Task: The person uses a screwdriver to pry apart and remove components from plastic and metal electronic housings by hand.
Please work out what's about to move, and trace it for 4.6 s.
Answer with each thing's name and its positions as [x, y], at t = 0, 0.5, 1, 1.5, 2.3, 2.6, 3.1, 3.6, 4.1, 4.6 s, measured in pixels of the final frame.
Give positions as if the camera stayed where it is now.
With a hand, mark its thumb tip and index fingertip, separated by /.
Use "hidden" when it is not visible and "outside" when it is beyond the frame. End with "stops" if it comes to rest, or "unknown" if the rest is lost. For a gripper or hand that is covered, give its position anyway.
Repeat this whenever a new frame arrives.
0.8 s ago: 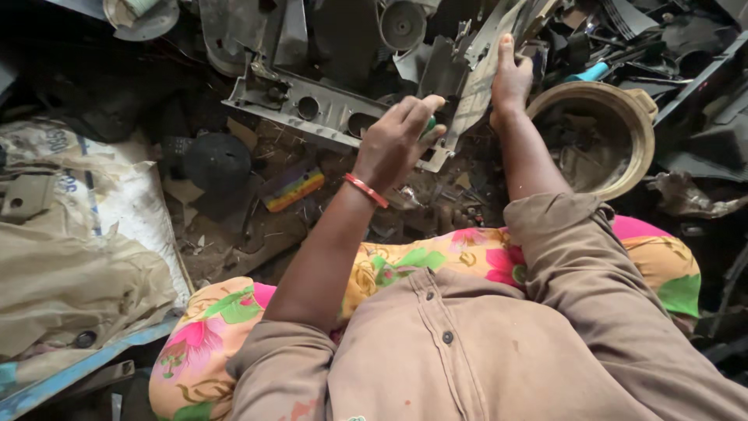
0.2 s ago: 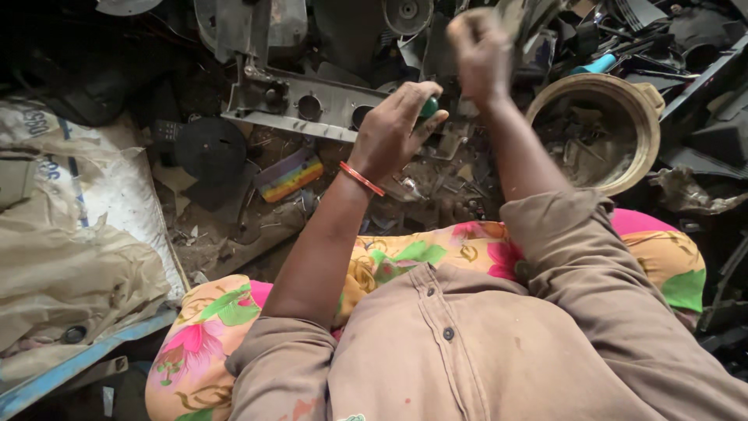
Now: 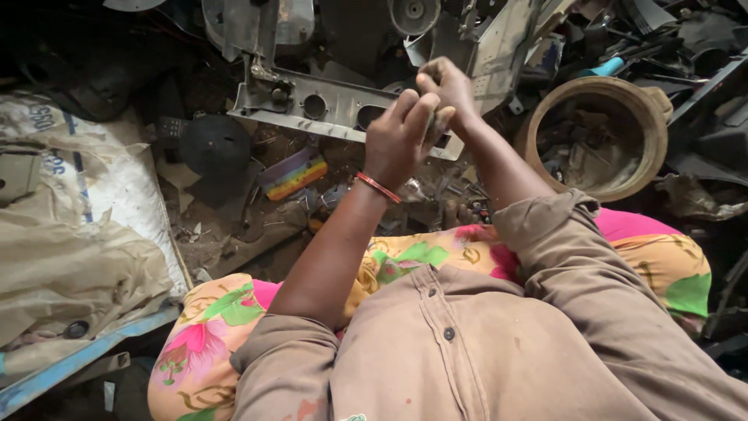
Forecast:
green-handled screwdriver: [430, 117] [404, 97] [353, 71] [343, 75] [316, 63] [322, 70] [409, 112] [425, 114] [399, 115] [401, 122]
small off-white plastic part with metal pin: hidden hidden [433, 95] [420, 95] [427, 54] [398, 37] [431, 87] [452, 88] [426, 81] [431, 93]
left hand: [452, 112]/[438, 98] [426, 93]/[403, 76] [372, 57]/[337, 45] [363, 59]/[332, 45] [331, 40]/[305, 32] [345, 48]/[339, 40] [437, 111]/[437, 66] [464, 109]/[458, 83] [439, 102]/[442, 76] [434, 117]/[437, 79]
right hand: [424, 73]/[426, 72] [439, 79]/[440, 77] [427, 89]/[445, 91] [424, 83]/[436, 85] [437, 37]/[417, 49] [432, 22]/[410, 32] [467, 77]/[459, 80] [497, 83]/[480, 91] [463, 96]/[451, 89] [463, 90]/[441, 92]

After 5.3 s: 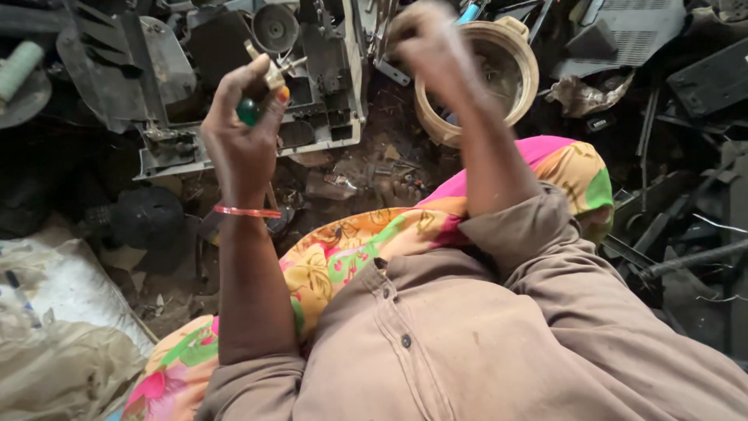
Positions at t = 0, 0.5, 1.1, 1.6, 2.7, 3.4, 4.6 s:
green-handled screwdriver: [249, 115] [272, 113] [235, 130] [228, 130] [93, 161] [16, 247] [138, 187]
large grey plastic housing frame: [278, 123] [278, 123] [278, 123] [278, 123] [278, 123] [250, 138] [287, 162]
small off-white plastic part with metal pin: [272, 74] [293, 77] [255, 87] [243, 85] hidden hidden hidden
left hand: [284, 91]/[264, 61] [303, 95]/[285, 64] [268, 105]/[245, 77] [259, 104]/[234, 73] [100, 118]/[75, 116] outside [141, 158]/[108, 158]

